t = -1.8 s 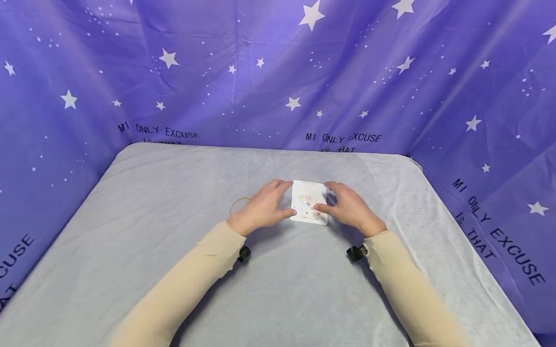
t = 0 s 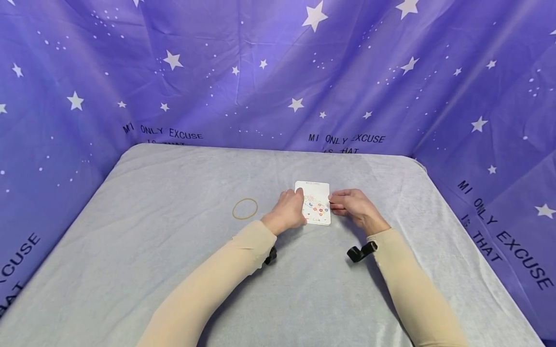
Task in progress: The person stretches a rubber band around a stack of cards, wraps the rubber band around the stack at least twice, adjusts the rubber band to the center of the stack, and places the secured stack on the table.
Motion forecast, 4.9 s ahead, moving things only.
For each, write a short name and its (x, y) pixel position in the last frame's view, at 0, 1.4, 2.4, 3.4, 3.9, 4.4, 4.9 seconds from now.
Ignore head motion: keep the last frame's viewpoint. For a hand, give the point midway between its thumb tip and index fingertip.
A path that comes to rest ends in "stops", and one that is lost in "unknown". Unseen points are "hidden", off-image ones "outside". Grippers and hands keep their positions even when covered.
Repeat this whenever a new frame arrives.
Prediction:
stack of white floral cards: (313, 203) (310, 194) (309, 193) (303, 189) (297, 192) (289, 191) (271, 190)
left hand: (307, 212) (295, 198) (294, 200) (292, 196) (289, 197) (280, 196) (266, 193)
right hand: (334, 198) (330, 196) (330, 199) (324, 195) (319, 198) (310, 198) (292, 194)

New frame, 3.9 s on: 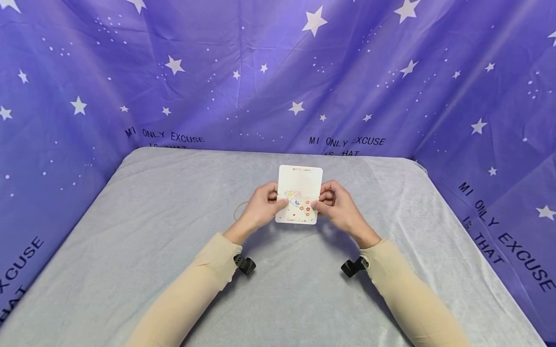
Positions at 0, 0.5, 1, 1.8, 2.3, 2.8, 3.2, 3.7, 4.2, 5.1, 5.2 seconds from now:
stack of white floral cards: (298, 195) (290, 193) (272, 193) (254, 185) (237, 175) (225, 170) (222, 170) (222, 169) (221, 169) (231, 175) (233, 177)
yellow rubber band: (241, 211) (241, 211) (241, 211) (241, 211) (241, 211) (241, 211) (241, 211) (246, 212) (245, 212) (269, 210) (270, 210)
left hand: (290, 199) (281, 198) (267, 196) (249, 188) (233, 177) (221, 172) (219, 171) (218, 172) (218, 172) (227, 177) (229, 178)
right hand: (319, 200) (311, 200) (293, 197) (281, 194) (269, 202) (257, 205) (255, 205) (255, 206) (258, 207) (277, 200) (279, 200)

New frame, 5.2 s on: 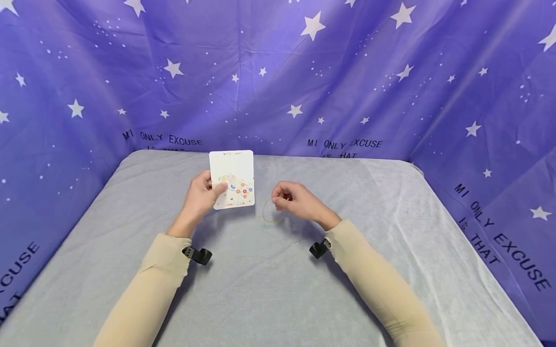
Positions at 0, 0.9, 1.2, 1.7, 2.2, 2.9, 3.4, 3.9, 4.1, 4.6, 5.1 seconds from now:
stack of white floral cards: (233, 179) (255, 193) (259, 196) (262, 200) (263, 193) (263, 190) (262, 186) (255, 185) (254, 186) (253, 187) (247, 184)
yellow rubber band: (271, 212) (272, 194) (269, 191) (268, 187) (268, 184) (267, 178) (267, 174) (266, 175) (267, 175) (258, 173) (266, 178)
left hand: (228, 181) (251, 194) (255, 197) (259, 201) (256, 195) (253, 185) (249, 182) (246, 184) (247, 184) (246, 185) (241, 182)
right hand: (279, 202) (278, 187) (273, 179) (268, 168) (276, 167) (282, 167) (290, 166) (298, 172) (300, 173) (306, 174) (327, 175)

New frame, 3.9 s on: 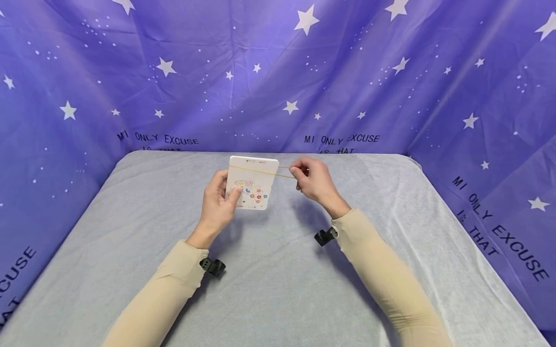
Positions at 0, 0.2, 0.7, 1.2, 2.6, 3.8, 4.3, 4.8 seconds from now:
stack of white floral cards: (251, 183) (250, 184) (249, 185) (244, 182) (246, 184) (265, 193) (274, 202) (272, 203)
yellow rubber band: (262, 173) (263, 173) (254, 172) (262, 176) (265, 183) (281, 190) (280, 203) (281, 203)
left hand: (242, 182) (243, 183) (242, 184) (237, 181) (237, 181) (255, 191) (261, 203) (263, 204)
right hand: (294, 170) (296, 170) (302, 171) (323, 171) (303, 193) (295, 191) (288, 202) (290, 208)

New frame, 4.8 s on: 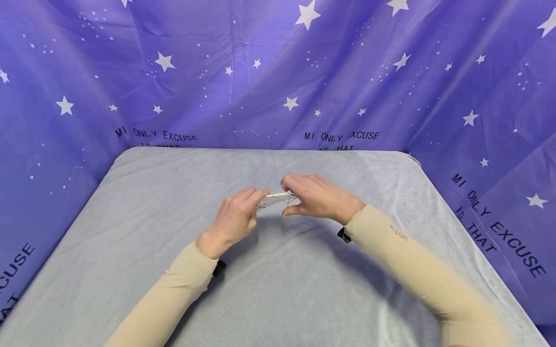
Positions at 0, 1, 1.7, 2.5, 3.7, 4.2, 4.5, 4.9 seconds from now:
stack of white floral cards: (273, 200) (250, 182) (263, 188) (268, 200) (265, 199) (264, 191) (267, 192) (264, 187)
yellow rubber band: (281, 200) (264, 174) (284, 186) (281, 197) (265, 175) (273, 182) stops
left hand: (263, 201) (242, 178) (252, 186) (263, 200) (259, 195) (255, 188) stops
right hand: (290, 205) (304, 208) (305, 213) (300, 196) (273, 166) (279, 169) (278, 172) (285, 169)

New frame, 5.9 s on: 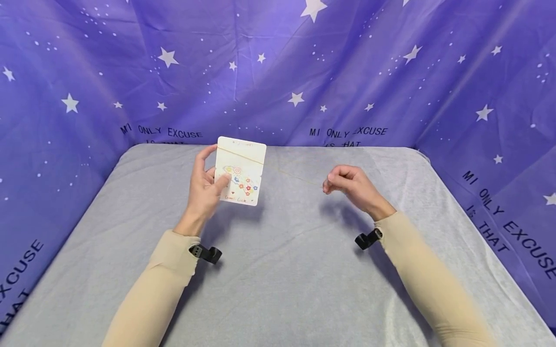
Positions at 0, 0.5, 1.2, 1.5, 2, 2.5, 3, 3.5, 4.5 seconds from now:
stack of white floral cards: (240, 172) (254, 176) (258, 181) (261, 190) (265, 211) (267, 224) (269, 225) (271, 221) (264, 215)
yellow rubber band: (259, 162) (274, 166) (279, 171) (281, 179) (281, 196) (282, 211) (285, 216) (284, 207) (275, 202)
left hand: (225, 163) (238, 168) (244, 170) (250, 176) (261, 193) (264, 202) (267, 207) (267, 202) (261, 197)
right hand: (333, 181) (323, 183) (304, 172) (296, 180) (287, 192) (283, 198) (283, 202) (286, 195) (294, 190)

